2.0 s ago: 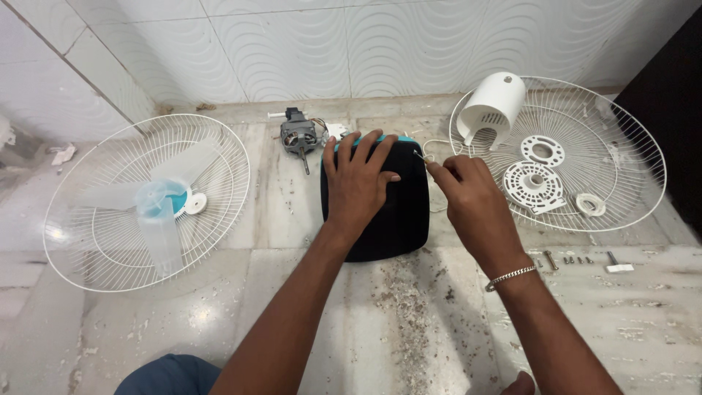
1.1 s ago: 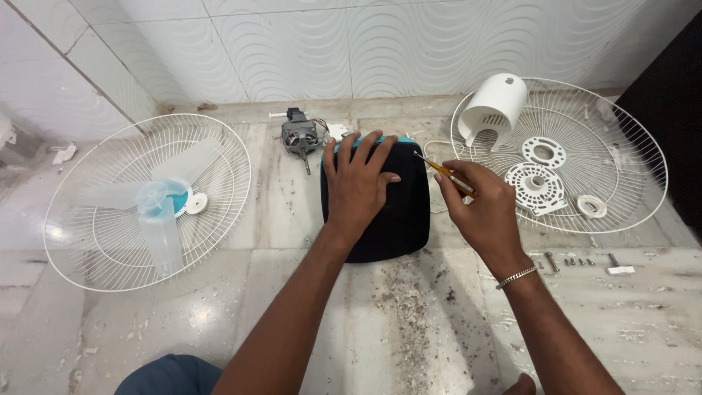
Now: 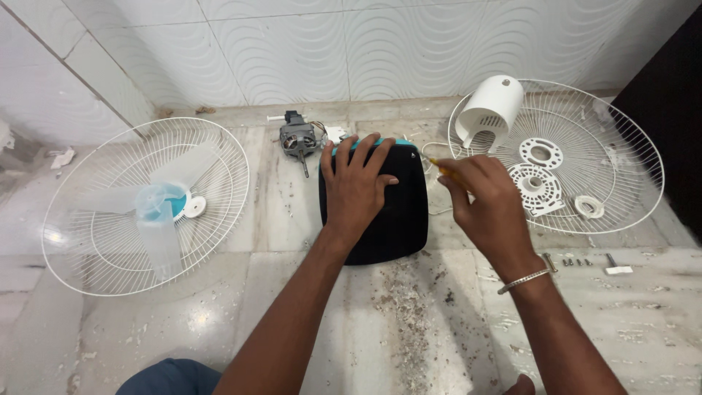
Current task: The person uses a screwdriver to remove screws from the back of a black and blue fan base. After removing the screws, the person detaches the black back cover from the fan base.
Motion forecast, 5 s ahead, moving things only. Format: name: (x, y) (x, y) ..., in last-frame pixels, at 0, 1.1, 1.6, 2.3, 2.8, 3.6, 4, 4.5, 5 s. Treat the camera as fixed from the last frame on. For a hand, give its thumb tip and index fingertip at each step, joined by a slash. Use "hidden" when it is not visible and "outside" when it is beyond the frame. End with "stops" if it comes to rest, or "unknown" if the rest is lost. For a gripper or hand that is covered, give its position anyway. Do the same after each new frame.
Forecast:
yellow-handled screwdriver: (443, 168) hidden (463, 248) stops
right hand: (444, 181)/(441, 164) (471, 215)/(476, 211) (457, 234)/(474, 230) (492, 187)/(493, 173) (454, 181)/(460, 171) (411, 155)/(419, 155) (412, 161)/(416, 155) (405, 174)/(403, 160) (501, 200)/(506, 188)

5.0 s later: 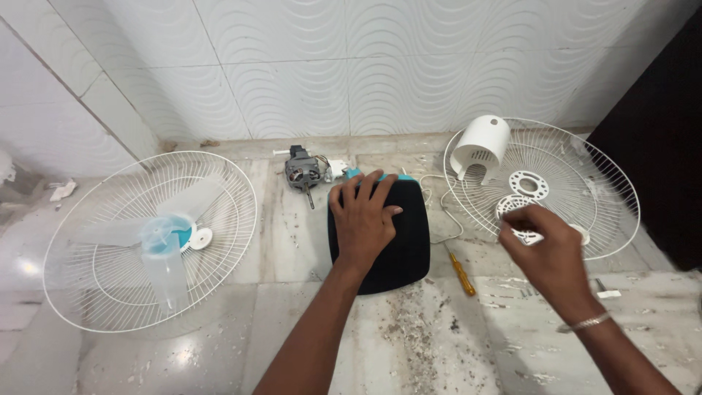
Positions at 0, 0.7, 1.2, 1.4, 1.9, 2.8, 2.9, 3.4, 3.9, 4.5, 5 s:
left hand: (396, 207)/(392, 178) (394, 206)/(391, 177) (393, 208)/(390, 179) (394, 207)/(391, 178) (394, 206)/(390, 177) (393, 208)/(389, 178) (392, 207)/(389, 178) (392, 207)/(390, 177) (393, 206)/(386, 177) (396, 219)/(392, 169) (368, 211)/(342, 177)
right hand: (500, 231)/(504, 219) (533, 282)/(538, 272) (520, 301)/(524, 295) (520, 302)/(523, 298) (524, 295)/(528, 291) (512, 295)/(520, 295) (512, 295)/(521, 295) (509, 283)/(522, 286) (457, 282)/(466, 276) (462, 287)/(471, 282) (480, 232)/(486, 215)

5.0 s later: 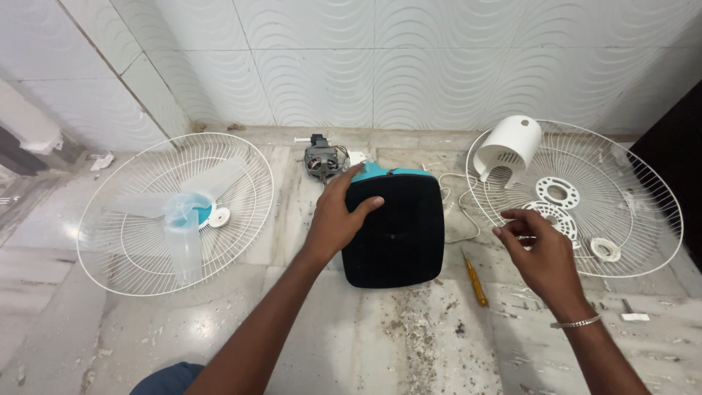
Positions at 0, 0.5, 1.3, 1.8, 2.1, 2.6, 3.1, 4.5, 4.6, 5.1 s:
left hand: (380, 200)/(358, 164) (371, 200)/(359, 171) (371, 206)/(357, 177) (385, 199)/(371, 171) (391, 216)/(345, 174) (374, 225)/(354, 196) (384, 207)/(388, 178) (340, 214)/(333, 214) (341, 214)/(334, 214) (338, 224)/(332, 224)
right hand: (497, 233)/(505, 216) (482, 247)/(482, 234) (414, 214)/(444, 176) (414, 207)/(440, 171) (423, 208)/(450, 177) (430, 227)/(458, 215) (434, 257)/(455, 240) (432, 243)/(460, 204) (433, 244)/(463, 205) (445, 240)/(462, 227)

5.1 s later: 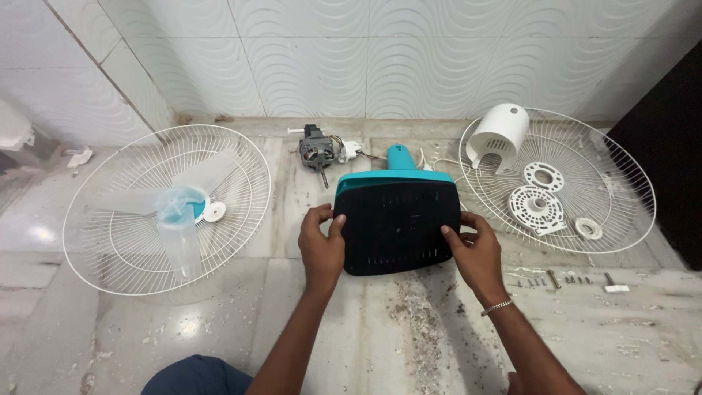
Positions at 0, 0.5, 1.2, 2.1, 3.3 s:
black vented base cover: (397, 227) (412, 208) (481, 198) (462, 181) (564, 202)
left hand: (340, 217)/(333, 218) (342, 208)/(336, 206) (406, 211)/(411, 203) (391, 162)/(402, 172) (484, 212)/(485, 237)
right hand: (444, 229)/(459, 215) (479, 208)/(486, 196) (560, 191)/(537, 174) (577, 192)/(539, 174) (542, 202)/(541, 195)

